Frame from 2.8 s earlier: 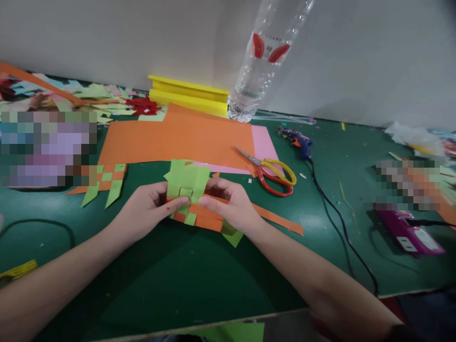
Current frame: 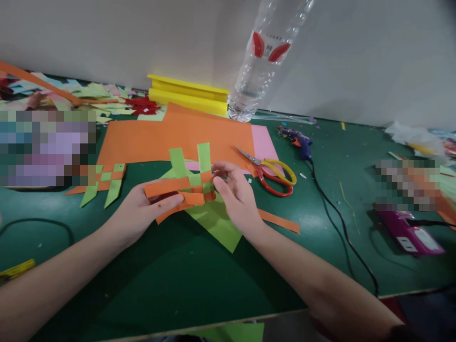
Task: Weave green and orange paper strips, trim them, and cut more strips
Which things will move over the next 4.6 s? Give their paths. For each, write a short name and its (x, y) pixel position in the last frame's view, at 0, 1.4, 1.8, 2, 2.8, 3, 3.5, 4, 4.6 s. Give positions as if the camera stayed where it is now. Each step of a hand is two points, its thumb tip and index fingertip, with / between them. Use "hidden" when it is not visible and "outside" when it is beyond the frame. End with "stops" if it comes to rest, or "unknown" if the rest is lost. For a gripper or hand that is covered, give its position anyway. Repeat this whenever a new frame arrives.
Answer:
green and orange woven paper piece with square-ended strips: (191, 185) (192, 192) (192, 192) stops
left hand: (183, 196)/(185, 187) (186, 199)/(185, 190) (185, 199)/(185, 193) (185, 199)/(185, 195) (184, 199)/(184, 195) (183, 199)/(184, 196) (185, 199)/(185, 196) (185, 200)/(184, 198) (186, 200)/(178, 196)
right hand: (213, 179)/(211, 167) (196, 198)/(202, 206) (196, 199)/(198, 201) (195, 199)/(197, 202) (195, 201)/(195, 204) (195, 202)/(195, 204) (194, 201)/(190, 197) (201, 193)/(199, 210) (192, 202)/(197, 211)

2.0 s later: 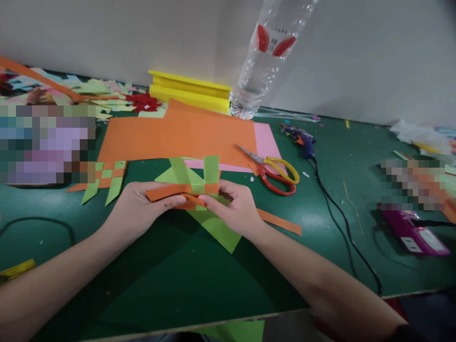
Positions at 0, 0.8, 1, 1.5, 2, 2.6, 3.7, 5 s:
right hand: (197, 198)/(199, 201) (197, 199)/(198, 203) (197, 200)/(198, 202) (196, 200)/(192, 195) (204, 192)/(201, 209) (194, 201)/(199, 210) (197, 200)/(195, 203) (193, 204)/(192, 204)

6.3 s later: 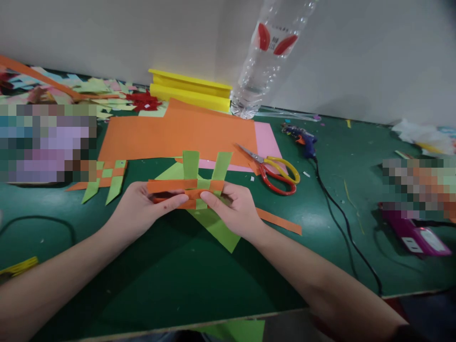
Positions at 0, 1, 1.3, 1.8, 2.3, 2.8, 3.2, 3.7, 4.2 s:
right hand: (201, 194)/(200, 202) (197, 199)/(204, 211) (199, 196)/(202, 208) (199, 195)/(203, 207) (197, 198)/(204, 212) (201, 194)/(202, 203) (199, 197)/(202, 206) (199, 198)/(210, 212) (200, 196)/(204, 207)

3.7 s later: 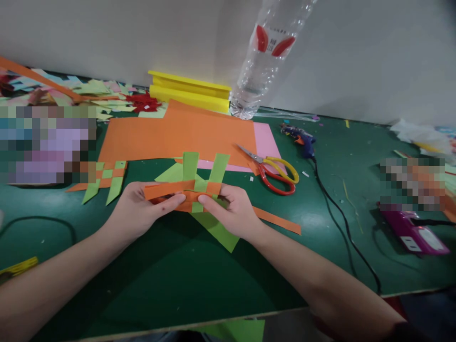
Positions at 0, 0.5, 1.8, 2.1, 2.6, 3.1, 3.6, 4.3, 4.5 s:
green and orange woven paper piece with square-ended strips: (195, 190) (195, 190) (195, 188) (195, 189) (189, 186) (186, 180) (187, 180) (191, 189) (194, 193)
left hand: (185, 196)/(184, 196) (186, 195)/(185, 192) (188, 195)/(189, 194) (186, 194)/(185, 194) (180, 192)/(177, 194) (180, 185)/(179, 186) (180, 185)/(179, 182) (183, 192)/(179, 195) (186, 197)/(184, 199)
right hand: (198, 198)/(209, 212) (199, 196)/(203, 207) (200, 194)/(202, 204) (198, 196)/(204, 207) (200, 191)/(211, 203) (205, 185)/(206, 187) (207, 184)/(207, 189) (202, 194)/(204, 178) (203, 192)/(207, 179)

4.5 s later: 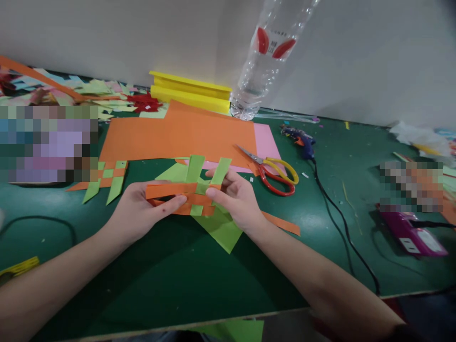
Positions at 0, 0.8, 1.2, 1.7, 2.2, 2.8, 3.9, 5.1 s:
green and orange woven paper piece with square-ended strips: (195, 193) (199, 201) (195, 194) (199, 185) (187, 175) (183, 165) (200, 182) (195, 195)
left hand: (187, 197)/(185, 199) (190, 203)/(185, 210) (187, 198)/(183, 201) (190, 199)/(183, 191) (174, 180)/(170, 183) (166, 173)/(165, 169) (172, 201)/(185, 179) (191, 209)/(202, 202)
right hand: (203, 193)/(207, 179) (201, 199)/(207, 201) (196, 208)/(195, 191) (201, 196)/(202, 185) (217, 175)/(217, 168) (200, 204)/(190, 209) (206, 194)/(206, 191) (194, 220)/(195, 209)

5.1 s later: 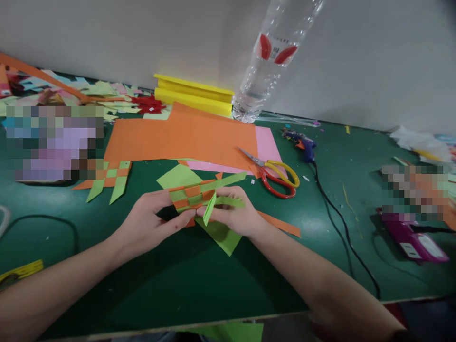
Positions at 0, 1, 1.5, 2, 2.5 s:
green and orange woven paper piece with square-ended strips: (197, 196) (188, 188) (184, 187) (185, 188) (186, 193)
left hand: (194, 210)/(204, 203) (195, 200)/(195, 196) (191, 198)/(185, 206) (191, 201)/(190, 213) (178, 184)/(179, 193)
right hand: (197, 221)/(198, 209) (205, 191)/(206, 190) (207, 191)/(205, 193) (208, 188)/(207, 195) (207, 188)/(209, 195)

